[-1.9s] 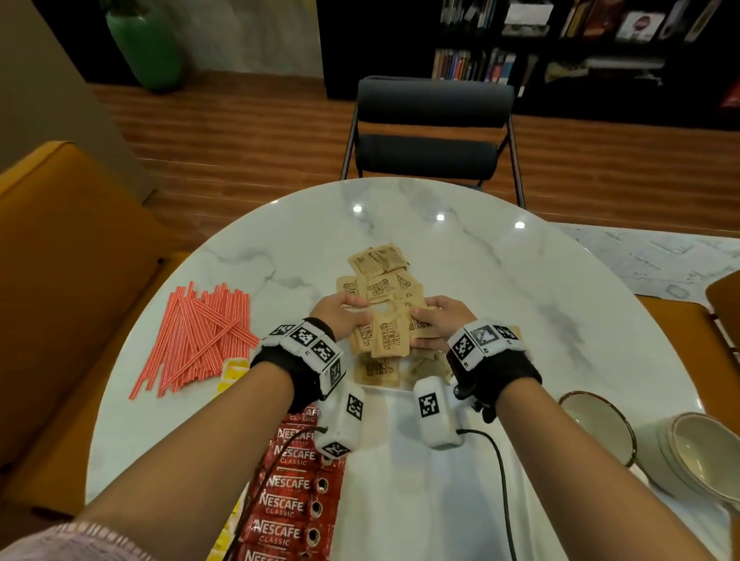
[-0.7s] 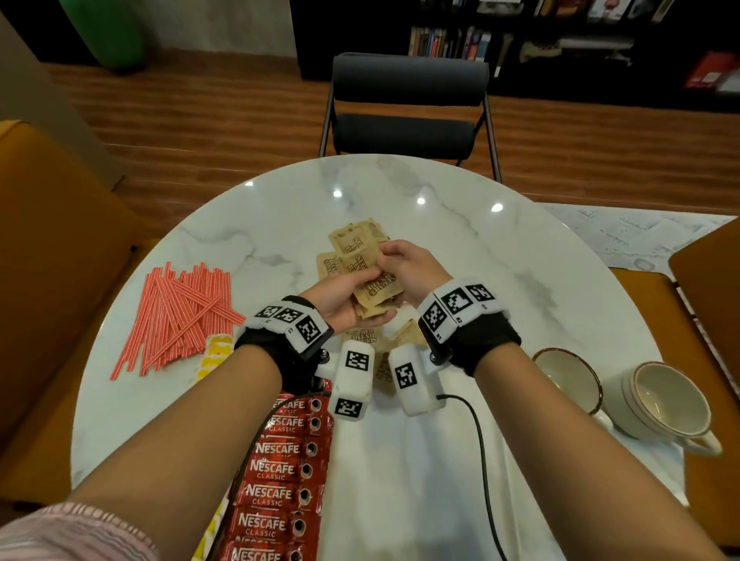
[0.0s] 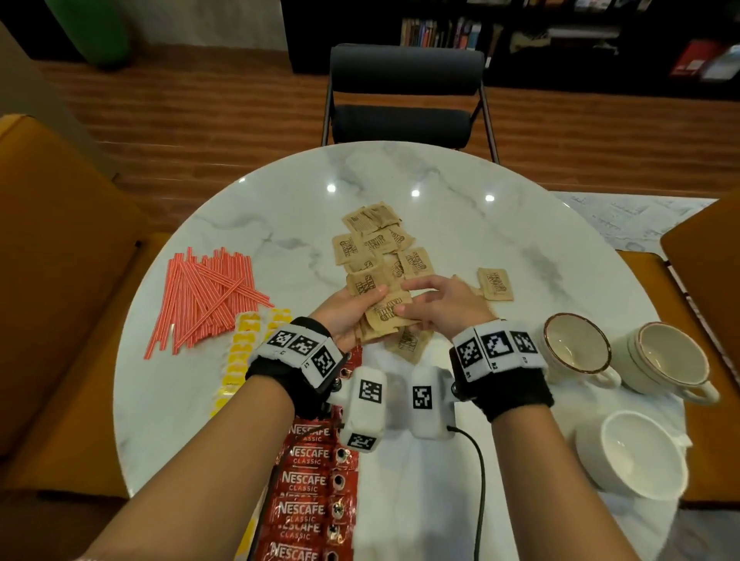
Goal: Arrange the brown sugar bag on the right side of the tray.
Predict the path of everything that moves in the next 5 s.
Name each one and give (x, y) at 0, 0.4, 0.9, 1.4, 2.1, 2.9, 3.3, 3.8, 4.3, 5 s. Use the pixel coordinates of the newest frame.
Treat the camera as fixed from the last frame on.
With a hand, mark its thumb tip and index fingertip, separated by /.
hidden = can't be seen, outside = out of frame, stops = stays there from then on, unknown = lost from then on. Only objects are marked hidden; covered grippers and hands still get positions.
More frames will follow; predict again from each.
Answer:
bunch of brown sugar packets: (379, 301) (367, 308) (325, 313) (324, 315) (301, 318) (309, 313) (348, 324) (381, 345) (364, 334) (377, 343)
brown sugar packet: (409, 342) (409, 344) (405, 345) (405, 364) (400, 362) (382, 350) stops
brown sugar packet: hidden hidden hidden hidden hidden hidden hidden (406, 351) (443, 345) (424, 351)
left hand: (386, 287)/(394, 282) (376, 307)/(388, 300) (337, 307)/(345, 303) (336, 312)/(344, 308) (313, 313)/(322, 308) (322, 310)/(331, 304) (362, 322)/(368, 317) (397, 312)/(416, 330) (378, 309)/(385, 315) (397, 335)/(394, 335)
right hand: (394, 310)/(399, 288) (402, 301)/(410, 295) (417, 333)/(414, 325) (404, 359)/(421, 345) (421, 372)/(421, 362) (394, 356)/(406, 358) (390, 324)/(396, 324) (407, 349)/(420, 349) (441, 346)/(455, 328) (429, 345)/(432, 334)

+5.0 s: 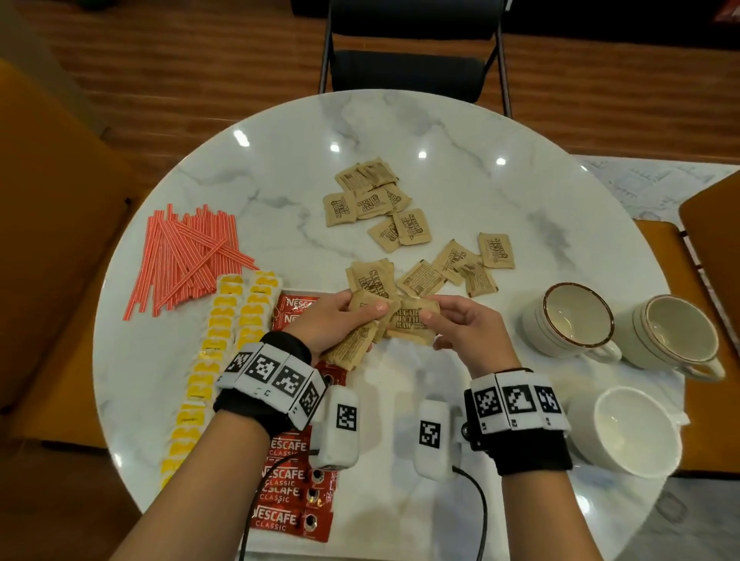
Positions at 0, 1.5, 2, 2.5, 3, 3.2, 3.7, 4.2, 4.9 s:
bunch of brown sugar packets: (364, 310) (337, 306) (343, 329) (319, 348) (314, 328) (319, 330) (326, 334) (298, 315) (290, 315)
brown sugar packet: hidden hidden (370, 283) (399, 301) (403, 326) (385, 324) (375, 320) (382, 333) (374, 334)
left hand: (385, 301)/(383, 302) (354, 293)/(360, 298) (378, 313)/(377, 309) (346, 342)/(359, 323) (340, 314)/(343, 289) (349, 314)/(347, 301) (359, 317)/(354, 308) (313, 290)/(312, 288) (301, 292)/(301, 286)
right hand: (419, 313)/(422, 302) (431, 304)/(442, 312) (382, 297)/(387, 286) (391, 309)/(403, 324) (393, 342)/(406, 327) (382, 344)/(389, 324) (379, 327)/(390, 314) (392, 341)/(398, 338) (386, 344)/(395, 342)

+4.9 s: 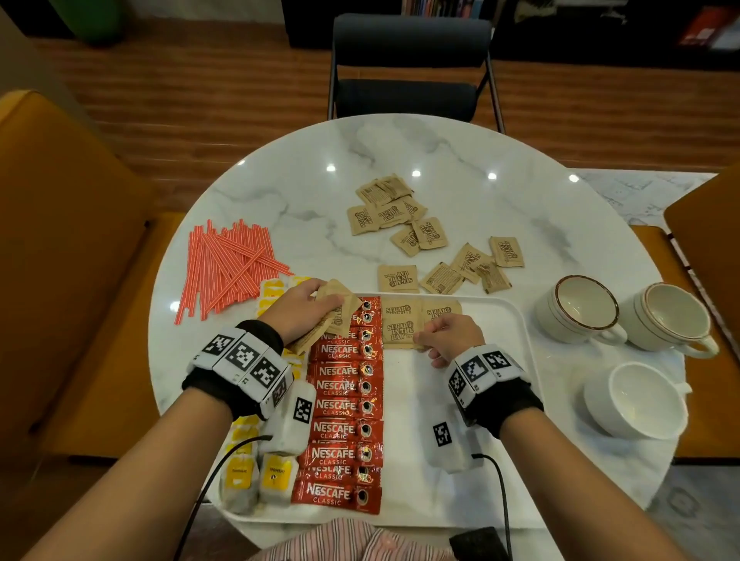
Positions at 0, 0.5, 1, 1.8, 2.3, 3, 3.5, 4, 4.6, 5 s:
bunch of brown sugar packets: (332, 312) (350, 319) (392, 335) (399, 337) (400, 337) (382, 328) (385, 331) (384, 337) (356, 359) (343, 349)
brown sugar packet: hidden hidden (421, 328) (439, 338) (439, 322) (448, 331) stops
brown sugar packet: hidden hidden hidden hidden hidden hidden hidden (408, 333) (409, 338) (418, 350)
left hand: (343, 291)/(338, 287) (357, 304)/(358, 302) (423, 314)/(414, 321) (431, 343)/(425, 341) (426, 326)/(430, 329) (392, 315)/(396, 318) (397, 317)/(401, 321) (407, 313)/(403, 324) (397, 335)/(392, 337) (371, 301)/(382, 321)
right hand: (416, 338)/(426, 335) (418, 328)/(433, 326) (423, 332)/(423, 316) (428, 315)/(428, 295) (445, 329)/(451, 320) (458, 336)/(470, 331) (456, 335)/(466, 329) (438, 316)/(447, 315) (424, 342)/(431, 339) (433, 361)/(439, 363)

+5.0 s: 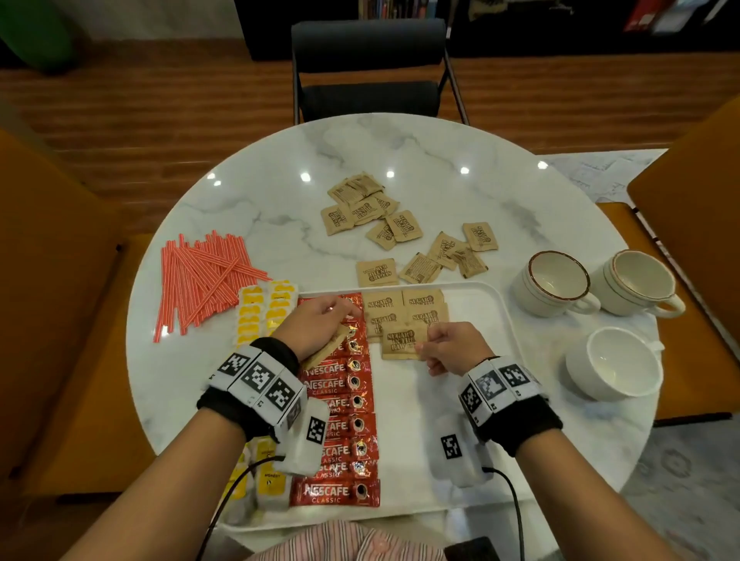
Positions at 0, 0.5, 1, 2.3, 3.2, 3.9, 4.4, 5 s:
brown sugar packet: hidden hidden hidden (409, 320) (453, 323) (436, 336) stops
left hand: (350, 296)/(363, 314) (330, 294)/(347, 311) (336, 298)/(352, 315) (410, 305)/(421, 314) (386, 309)/(383, 300) (402, 342)/(389, 308) (397, 341)/(388, 309) (388, 273)/(369, 248)
right hand: (418, 349)/(424, 350) (404, 346)/(412, 348) (402, 343)/(413, 344) (424, 320)/(425, 307) (466, 336)/(472, 332) (449, 340)/(457, 346) (446, 340)/(453, 347) (449, 269)/(455, 256)

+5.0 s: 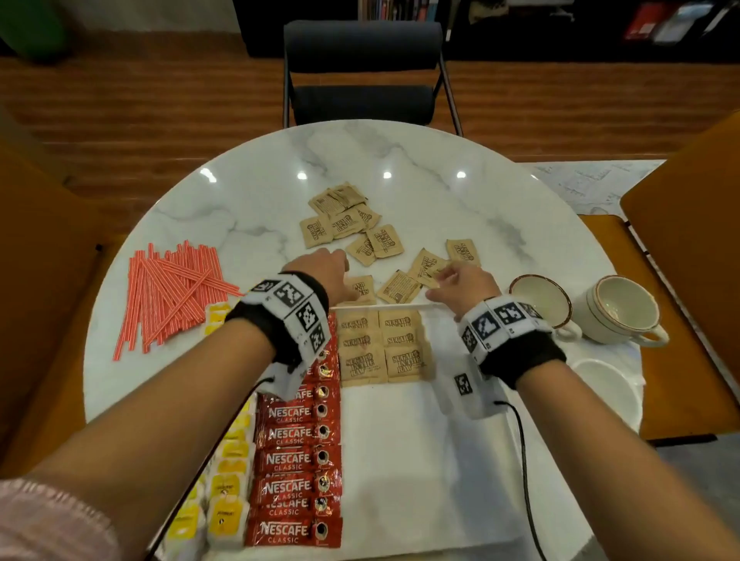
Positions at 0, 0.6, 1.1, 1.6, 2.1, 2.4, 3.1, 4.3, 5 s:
handful of brown sugar packets: (419, 275) (412, 276) (414, 280) (391, 277) (358, 335) (363, 355) (325, 368) (314, 368) (289, 356)
brown sugar packet: (358, 289) hidden hidden (351, 274) hidden hidden hidden hidden hidden
brown sugar packet: hidden hidden hidden hidden hidden hidden (366, 335) (391, 394) (358, 388)
left hand: (362, 294)/(345, 266) (396, 295)/(360, 261) (405, 297)/(390, 290) (346, 259)/(363, 235) (359, 300)/(379, 304) (381, 331)/(390, 321) (356, 325)/(363, 344) (326, 353)/(337, 335) (296, 344)/(300, 332)
right hand: (427, 291)/(434, 277) (427, 288)/(434, 258) (427, 279)/(431, 270) (397, 285)/(397, 279) (358, 340)/(365, 333) (361, 348)/(374, 345) (374, 326)/(381, 329) (407, 397)/(404, 391) (379, 385)/(381, 389)

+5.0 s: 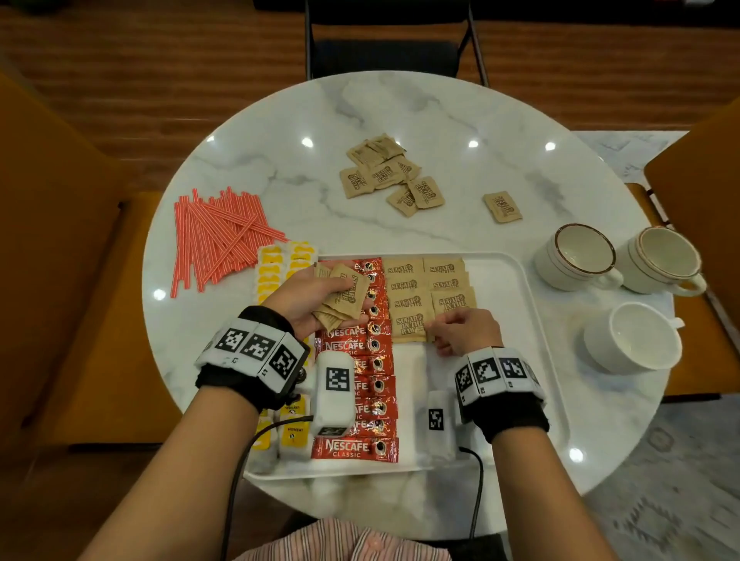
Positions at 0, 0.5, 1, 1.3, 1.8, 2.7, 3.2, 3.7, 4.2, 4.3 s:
handful of brown sugar packets: (342, 296) (351, 294) (392, 305) (403, 315) (413, 312) (397, 302) (382, 299) (378, 304) (375, 308) (379, 310)
brown sugar packet: hidden hidden (412, 301) (435, 323) (454, 289) (478, 324) (461, 322) stops
left hand: (353, 281)/(358, 270) (364, 281)/(370, 270) (410, 297)/(417, 284) (436, 307)/(437, 301) (447, 300)/(450, 303) (415, 303)/(422, 280) (401, 294)/(405, 276) (393, 302)/(402, 282) (391, 306)/(396, 284) (390, 308)/(399, 284)
right hand: (427, 325)/(431, 327) (427, 322)/(437, 326) (445, 287)/(447, 288) (442, 315)/(446, 303) (454, 304)/(473, 312) (491, 334)/(498, 329) (476, 326)/(482, 327) (471, 326)/(478, 326) (475, 319)/(483, 323) (477, 311)/(485, 316)

